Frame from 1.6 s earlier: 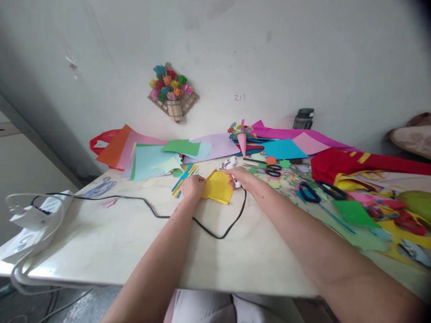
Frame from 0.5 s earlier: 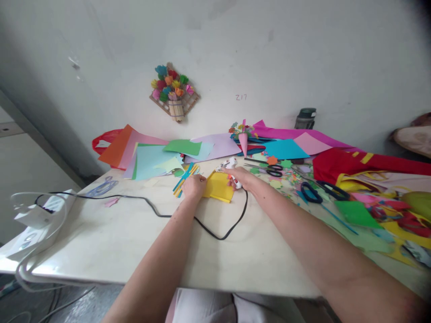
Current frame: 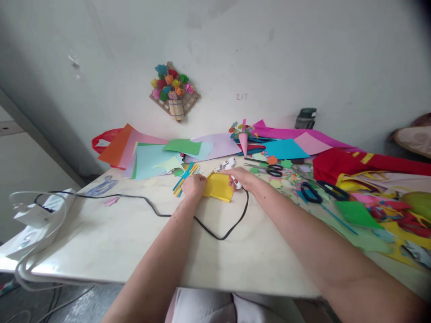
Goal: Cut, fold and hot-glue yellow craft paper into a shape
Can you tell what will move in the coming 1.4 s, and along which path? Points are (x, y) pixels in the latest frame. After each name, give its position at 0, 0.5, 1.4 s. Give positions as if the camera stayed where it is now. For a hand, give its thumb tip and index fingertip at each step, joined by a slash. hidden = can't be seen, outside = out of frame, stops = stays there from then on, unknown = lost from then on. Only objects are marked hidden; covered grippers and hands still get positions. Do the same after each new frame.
left hand: (205, 180)/(204, 180) (205, 180)/(205, 179) (201, 188)/(200, 188)

